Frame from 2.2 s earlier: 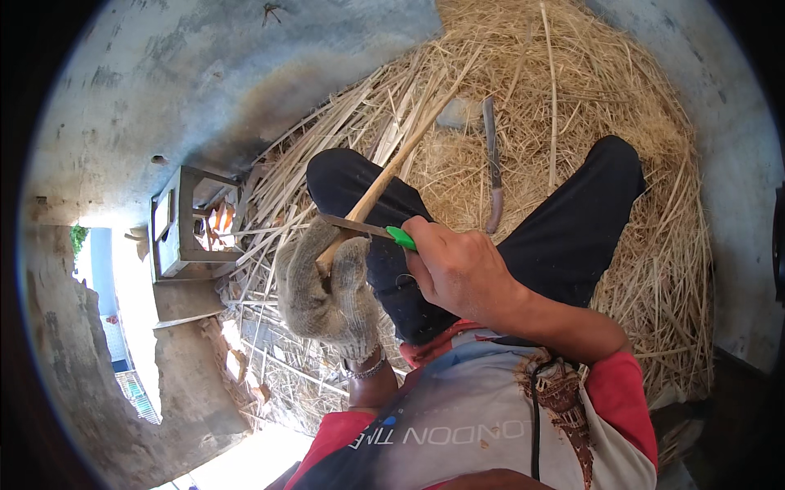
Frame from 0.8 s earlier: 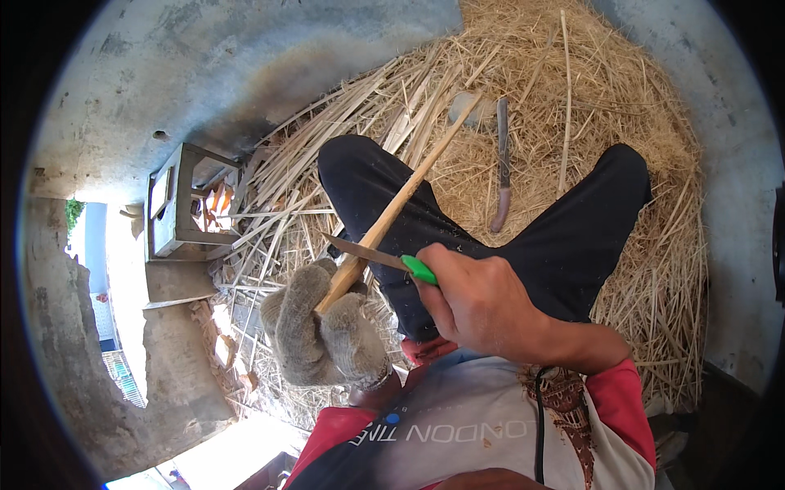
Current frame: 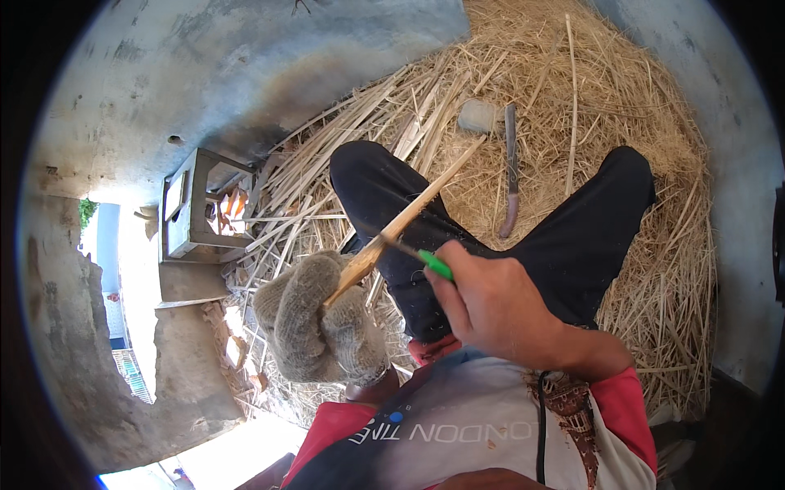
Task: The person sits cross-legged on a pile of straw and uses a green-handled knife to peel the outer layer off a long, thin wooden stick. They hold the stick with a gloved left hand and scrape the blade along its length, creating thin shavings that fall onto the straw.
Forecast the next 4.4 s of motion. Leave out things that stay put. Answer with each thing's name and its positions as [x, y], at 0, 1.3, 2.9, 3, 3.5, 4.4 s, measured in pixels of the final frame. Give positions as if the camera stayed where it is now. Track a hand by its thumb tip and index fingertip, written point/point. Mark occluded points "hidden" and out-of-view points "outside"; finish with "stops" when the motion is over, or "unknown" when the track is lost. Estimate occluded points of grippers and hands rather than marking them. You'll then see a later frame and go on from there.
long thin wooden stick: [406, 217] [396, 178] [405, 192] [403, 197] [399, 193] [386, 185]
green-handled knife: [426, 257] [457, 185] [450, 185] [420, 209] [439, 188] [436, 173]
left hand: [325, 301]/[290, 256] [312, 244]/[298, 222] [325, 262]/[297, 236] [320, 270]/[293, 239] [271, 266]/[268, 244] [249, 256]/[273, 245]
right hand: [430, 285]/[442, 278] [451, 205]/[463, 206] [451, 202]/[465, 203] [426, 226]/[440, 225] [438, 202]/[446, 203] [446, 180]/[455, 181]

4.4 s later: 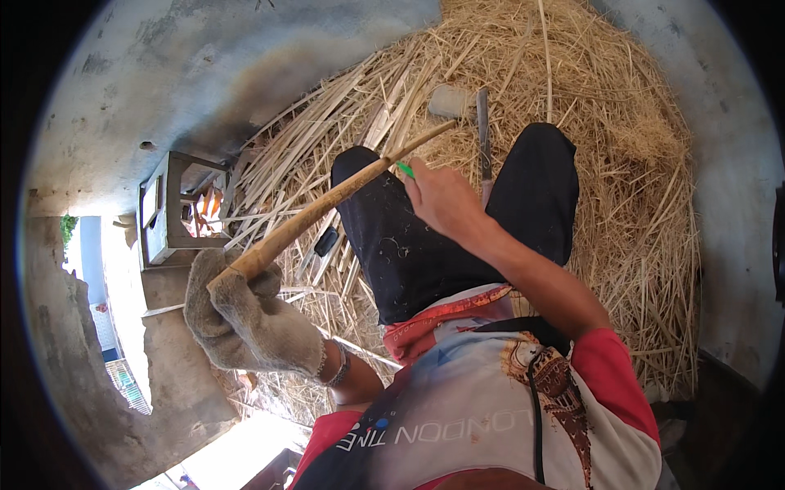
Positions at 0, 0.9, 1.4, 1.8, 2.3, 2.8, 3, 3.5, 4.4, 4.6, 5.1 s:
long thin wooden stick: [339, 195] [350, 179] [354, 180] [347, 202] [357, 220] [360, 229] [358, 226] [377, 232] [367, 227] [369, 224] [366, 215]
green-handled knife: [402, 167] [442, 131] [448, 116] [388, 196] [373, 246] [360, 260] [391, 205] [384, 242] [395, 227] [411, 219] [400, 219]
left hand: [208, 281]/[232, 266] [215, 244]/[212, 218] [232, 251]/[231, 237] [271, 260]/[241, 247] [305, 286]/[263, 266] [292, 307]/[256, 265] [279, 284]/[246, 254] [320, 301]/[279, 262] [297, 288]/[256, 251] [296, 286]/[259, 251] [280, 283]/[249, 250]
right hand: [413, 174]/[423, 174] [441, 140]/[446, 144] [448, 126]/[455, 125] [395, 219]/[410, 217] [402, 275]/[413, 265] [390, 289]/[409, 286] [413, 235]/[425, 231] [403, 273]/[422, 270] [419, 236]/[437, 237] [424, 238]/[440, 237] [411, 244]/[429, 241]

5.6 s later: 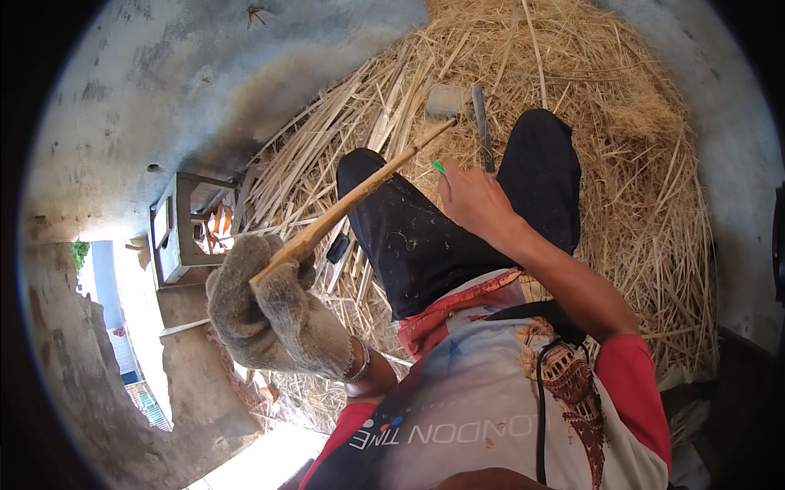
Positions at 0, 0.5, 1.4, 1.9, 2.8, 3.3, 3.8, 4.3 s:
long thin wooden stick: [357, 195] [353, 199] [342, 187] [349, 190] [356, 175] [356, 174] [353, 175] [359, 168]
green-handled knife: [437, 165] [396, 187] [395, 176] [422, 166] [409, 160] [423, 148] [426, 144] [472, 129]
left hand: [254, 266]/[243, 244] [245, 277]/[249, 261] [220, 254]/[229, 238] [232, 261]/[238, 249] [215, 267]/[215, 253] [216, 262]/[217, 250] [214, 265]/[211, 253] [216, 241]/[222, 241]
right hand: [435, 182]/[447, 182] [408, 202]/[419, 197] [399, 192]/[411, 190] [426, 176]/[434, 177] [416, 169]/[423, 168] [427, 157]/[438, 157] [431, 154]/[439, 152] [478, 134]/[480, 133]

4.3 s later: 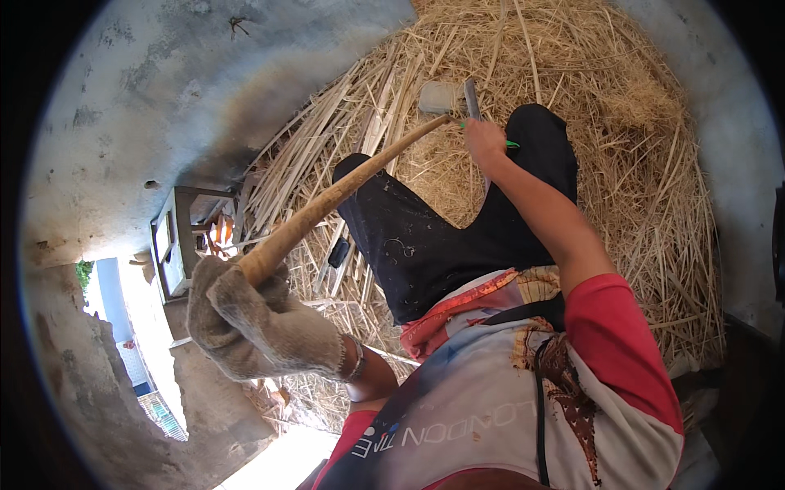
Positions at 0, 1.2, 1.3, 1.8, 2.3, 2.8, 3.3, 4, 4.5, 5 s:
long thin wooden stick: [343, 189] [351, 199] [349, 199] [338, 220] [375, 230] [377, 240] [379, 225] [353, 224] [340, 225] [334, 221]
green-handled knife: [465, 126] [412, 174] [448, 159] [405, 204] [404, 262] [456, 202] [449, 189] [438, 182] [391, 209] [438, 178]
left hand: [209, 274]/[216, 269] [244, 323]/[234, 286] [239, 317]/[228, 280] [253, 312]/[238, 285] [363, 361]/[326, 325] [367, 358]/[325, 318] [362, 357]/[317, 313] [268, 324]/[244, 288] [254, 330]/[251, 294] [242, 322]/[235, 281]
right hand: [471, 131]/[473, 130] [419, 183]/[431, 183] [445, 168]/[456, 170] [405, 224]/[419, 222] [422, 278]/[441, 271] [456, 209]/[467, 206] [451, 199]/[464, 200] [438, 191]/[451, 188] [399, 224]/[411, 219] [432, 188]/[443, 188]

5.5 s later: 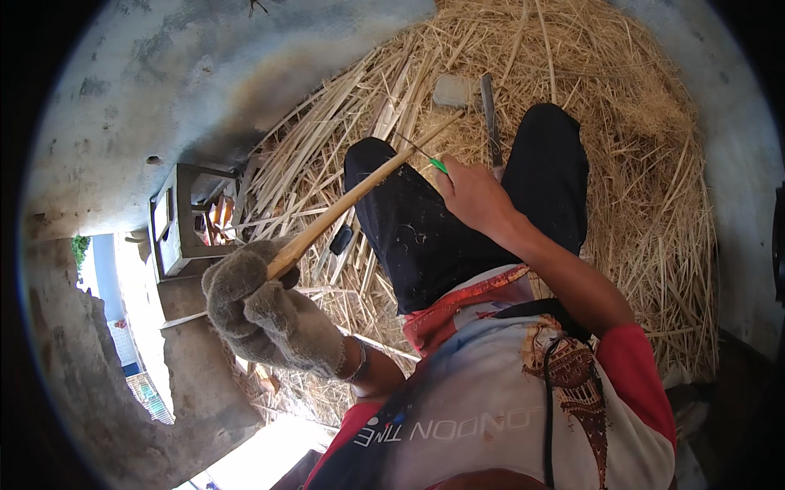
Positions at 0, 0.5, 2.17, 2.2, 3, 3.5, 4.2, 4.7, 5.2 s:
long thin wooden stick: [361, 190] [349, 196] [355, 172] [354, 176] [380, 189] [365, 188] [353, 184] [344, 177] [350, 177]
green-handled knife: [435, 163] [433, 166] [470, 120] [483, 120] [424, 172] [431, 159] [436, 162] [433, 146] [432, 148]
left hand: [239, 286]/[238, 249] [247, 284]/[241, 252] [226, 270]/[219, 252] [229, 267]/[221, 248] [306, 326]/[290, 302] [267, 311]/[267, 283] [254, 300]/[250, 277] [221, 272]/[221, 246] [236, 304]/[237, 263]
right hand: [438, 178]/[446, 177] [432, 176]/[438, 172] [459, 135]/[468, 132] [475, 126]/[484, 123] [435, 180]/[443, 176] [435, 180]/[444, 178] [438, 167]/[449, 165] [448, 171]/[451, 168] [435, 156]/[445, 154]

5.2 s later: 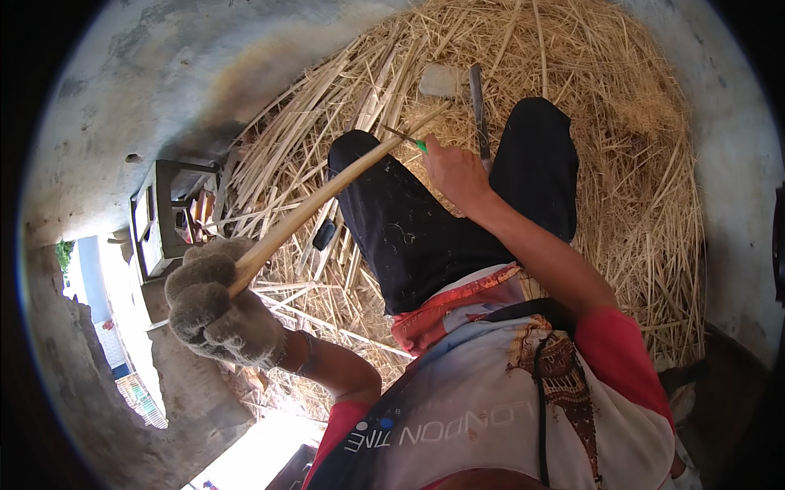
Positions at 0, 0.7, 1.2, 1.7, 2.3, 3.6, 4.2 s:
long thin wooden stick: [336, 185] [319, 176] [348, 191] [371, 146] [329, 98] [394, 76] [340, 83]
green-handled knife: [420, 145] [404, 134] [438, 122] [434, 128] [440, 125] [435, 119] [404, 126]
left hand: [222, 331]/[219, 282] [174, 249]/[173, 224] [187, 187]/[230, 188] [230, 161]/[236, 189] [118, 39]/[168, 51] outside/[244, 1] [135, 100]/[153, 107]
right hand: [423, 153]/[434, 151] [410, 137]/[418, 125] [433, 133]/[436, 130] [439, 140]/[448, 133] [438, 138]/[447, 135] [435, 133]/[444, 129] [403, 136]/[414, 135]

